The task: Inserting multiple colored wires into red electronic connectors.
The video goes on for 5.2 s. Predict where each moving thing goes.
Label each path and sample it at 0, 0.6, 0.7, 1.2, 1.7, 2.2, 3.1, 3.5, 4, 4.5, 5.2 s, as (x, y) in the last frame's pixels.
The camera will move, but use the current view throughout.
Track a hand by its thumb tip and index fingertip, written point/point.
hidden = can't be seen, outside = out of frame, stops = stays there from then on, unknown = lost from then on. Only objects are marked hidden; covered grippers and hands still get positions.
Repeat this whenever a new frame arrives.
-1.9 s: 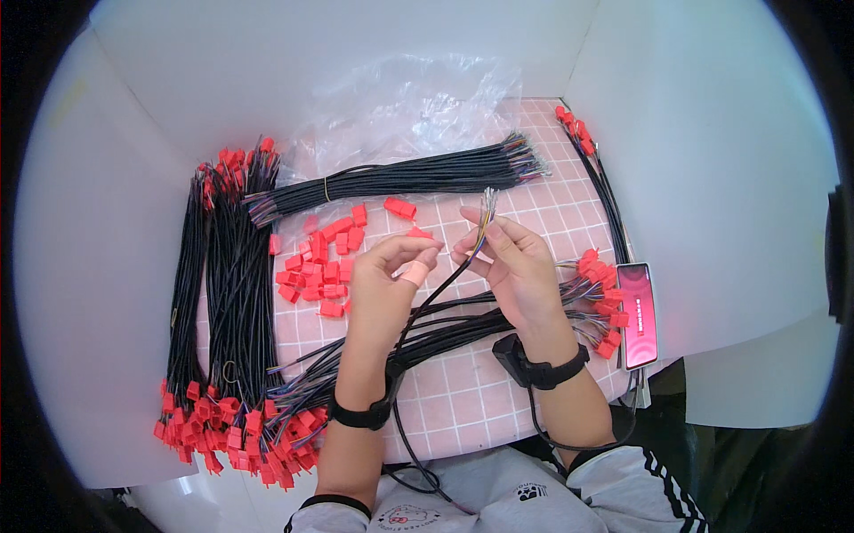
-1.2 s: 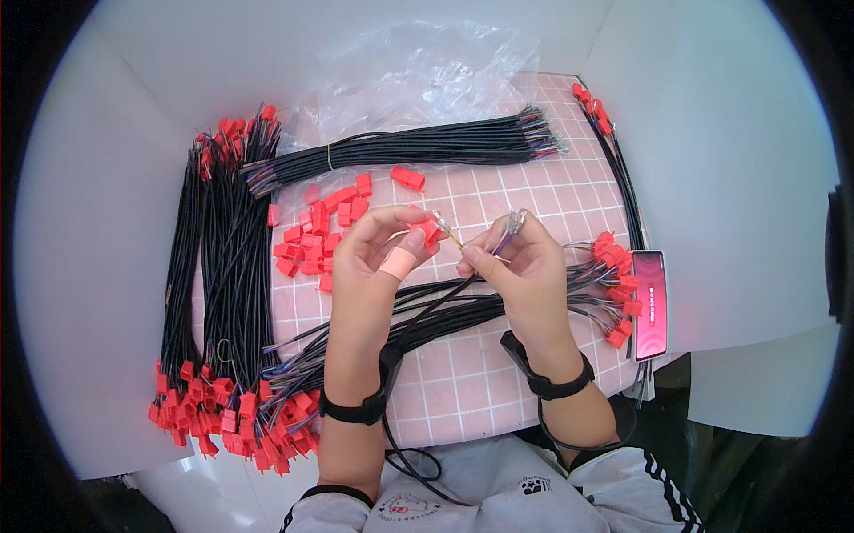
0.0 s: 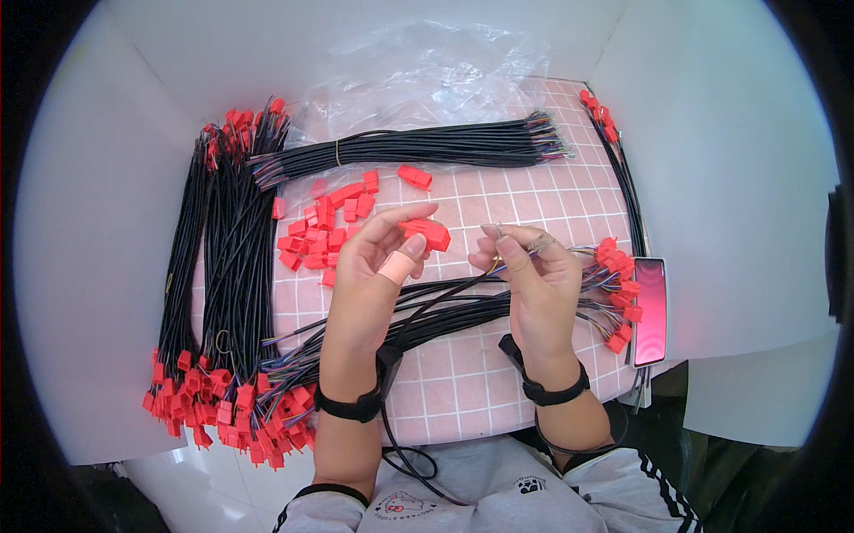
red plastic connector: (426, 233) (429, 234) (429, 235) (430, 236) (429, 235) (433, 238) (435, 240) (448, 253) (432, 239) (433, 239) (437, 243)
left hand: (423, 240)/(427, 209) (425, 242)/(427, 197) (422, 242)/(427, 199) (421, 244)/(428, 201) (419, 242)/(424, 199) (421, 247)/(425, 203) (424, 248)/(431, 214) (446, 264)/(451, 228) (429, 248)/(430, 219) stops
right hand: (504, 240)/(496, 229) (493, 250)/(499, 240) (487, 258)/(500, 246) (477, 256)/(493, 247) (475, 270)/(481, 253) (459, 277)/(452, 280) (455, 274)/(456, 288) (451, 279)/(453, 289) (466, 258)/(474, 234) (469, 258)/(478, 231) (473, 257)/(478, 246)

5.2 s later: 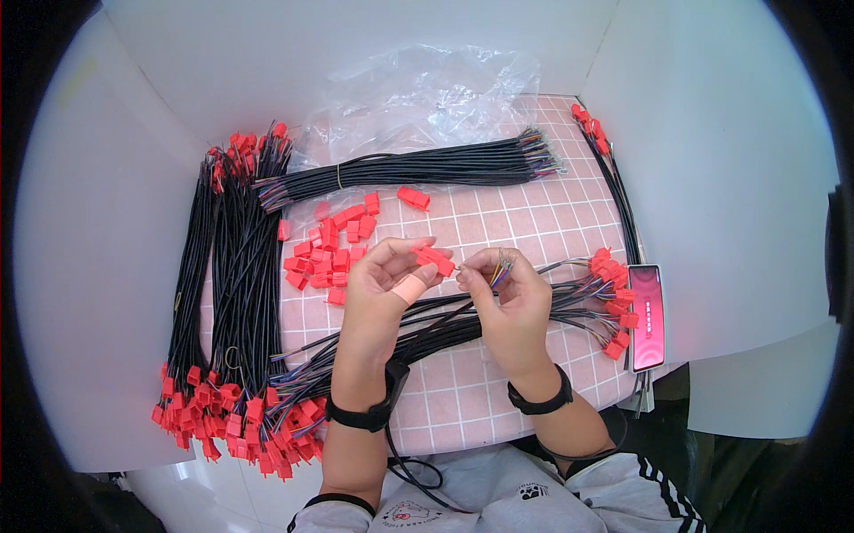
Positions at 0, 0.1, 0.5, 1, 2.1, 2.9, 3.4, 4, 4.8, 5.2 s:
red plastic connector: (435, 261) (439, 262) (434, 258) (420, 249) (428, 253) (430, 254) (431, 254) (432, 256) (421, 246) (413, 244)
left hand: (432, 269)/(428, 241) (437, 270)/(433, 243) (429, 264)/(427, 236) (412, 253)/(410, 228) (421, 260)/(420, 230) unknown
right hand: (469, 273)/(473, 262) (470, 271)/(475, 262) (469, 270)/(472, 255) (479, 259)/(479, 227) (472, 271)/(472, 277) (474, 275)/(472, 281) (474, 274)/(472, 280) (467, 274)/(463, 277) (482, 251)/(471, 245) (486, 254)/(484, 248)

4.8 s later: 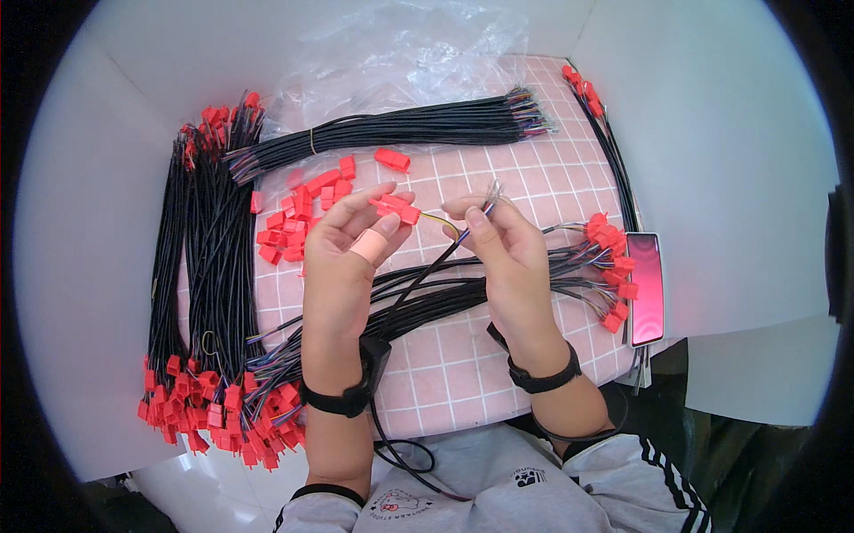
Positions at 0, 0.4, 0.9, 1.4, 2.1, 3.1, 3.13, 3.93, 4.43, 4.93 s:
red plastic connector: (398, 209) (389, 207) (396, 211) (395, 213) (397, 212) (409, 222) (409, 222) (415, 221) (408, 226) (415, 224)
left hand: (397, 218)/(390, 184) (379, 211)/(378, 182) (384, 214)/(383, 185) (383, 216)/(384, 185) (388, 219)/(386, 182) (405, 234)/(402, 193) (405, 234)/(402, 193) (414, 228)/(411, 195) (402, 225)/(403, 205) (415, 230)/(413, 201)
right hand: (467, 212)/(454, 207) (472, 216)/(469, 209) (457, 232)/(462, 224) (451, 245)/(458, 255) (456, 240)/(449, 235) (447, 244)/(451, 243) (446, 244)/(451, 242) (448, 239)/(454, 227) (443, 243)/(449, 232) (447, 241)/(452, 236)

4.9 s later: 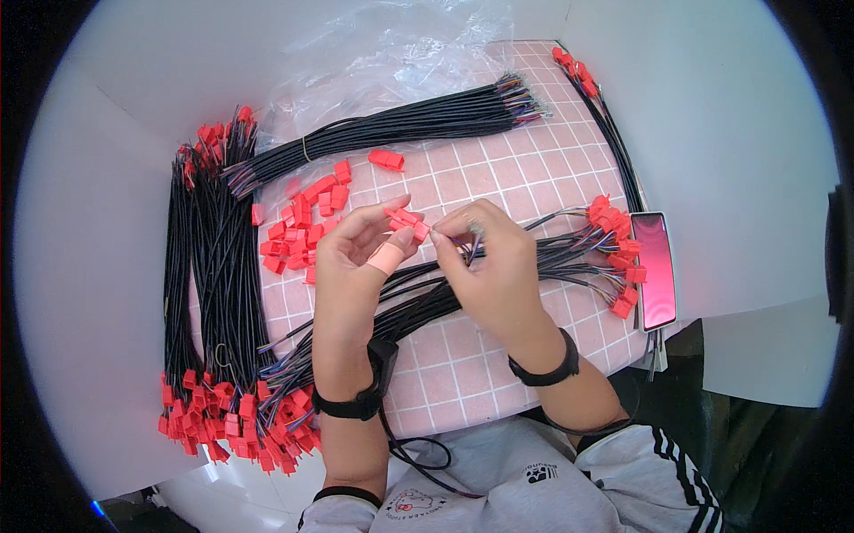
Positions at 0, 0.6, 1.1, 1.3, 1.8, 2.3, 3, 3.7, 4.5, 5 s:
red plastic connector: (408, 224) (404, 226) (406, 227) (409, 225) (402, 223) (385, 216) (391, 219) (398, 222) (392, 218) (381, 216)
left hand: (408, 230)/(405, 201) (399, 229)/(399, 206) (399, 227)/(401, 208) (407, 230)/(405, 204) (400, 227)/(395, 196) (379, 220)/(377, 195) unknown
right hand: (442, 238)/(446, 233) (440, 242)/(445, 231) (445, 228)/(457, 215) (443, 227)/(455, 214) (443, 226)/(451, 209) (455, 212)/(451, 187) (465, 216)/(464, 194) (462, 215)/(469, 193) (437, 235)/(448, 218) (426, 254)/(437, 232)

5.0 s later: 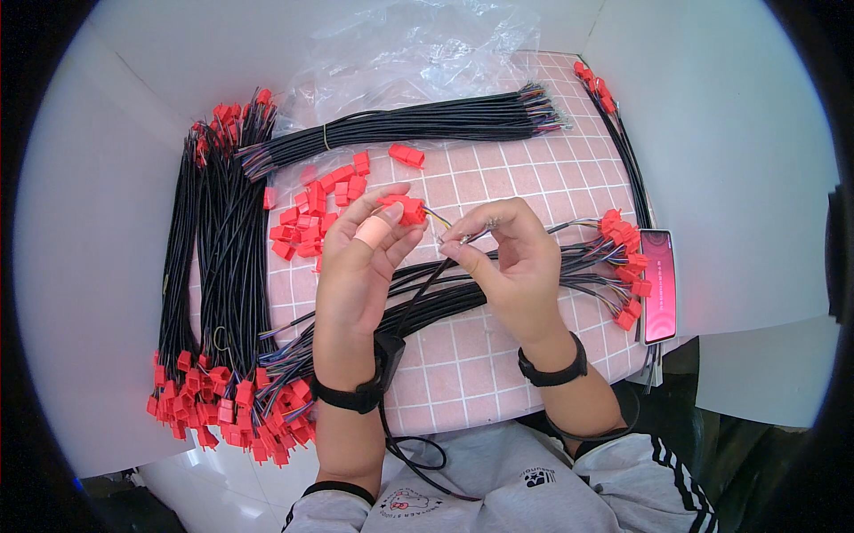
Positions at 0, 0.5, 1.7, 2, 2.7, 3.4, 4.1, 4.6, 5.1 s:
red plastic connector: (404, 209) (412, 211) (425, 214) (424, 211) (433, 214) (434, 216) (431, 214) (435, 218) (410, 206)
left hand: (391, 207)/(401, 187) (401, 210)/(407, 183) (429, 223)/(425, 185) (426, 217)/(423, 185) (435, 226)/(431, 190) (436, 219)/(432, 194) (433, 221)/(430, 188) (438, 227)/(431, 191) (406, 207)/(406, 183)
right hand: (449, 250)/(462, 229) (454, 252)/(479, 227) (461, 235)/(474, 217) (460, 234)/(474, 216) (469, 228)/(479, 219) (465, 231)/(476, 219) (463, 232)/(475, 215) (462, 234)/(474, 214) (483, 215)/(480, 182)

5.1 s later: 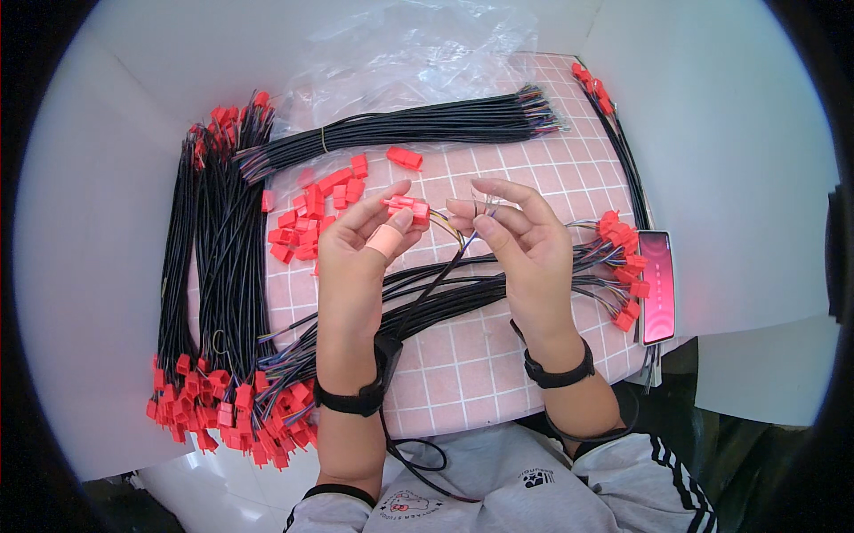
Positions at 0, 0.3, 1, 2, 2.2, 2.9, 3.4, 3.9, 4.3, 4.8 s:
red plastic connector: (408, 209) (409, 209) (421, 214) (424, 216) (421, 216) (419, 217) (423, 218) (430, 223) (432, 227) (416, 216)
left hand: (404, 210)/(404, 186) (404, 210)/(404, 185) (417, 222)/(414, 181) (421, 228)/(420, 184) (418, 223)/(418, 184) (411, 221)/(414, 185) (416, 222)/(419, 189) (427, 227)/(429, 196) (429, 236)/(433, 200) (416, 220)/(418, 192)
right hand: (482, 217)/(479, 185) (484, 216)/(486, 184) (472, 244)/(486, 200) (470, 243)/(486, 206) (472, 242)/(486, 204) (473, 246)/(480, 211) (468, 244)/(483, 211) (464, 240)/(480, 214) (461, 242)/(476, 219) (465, 232)/(478, 207)

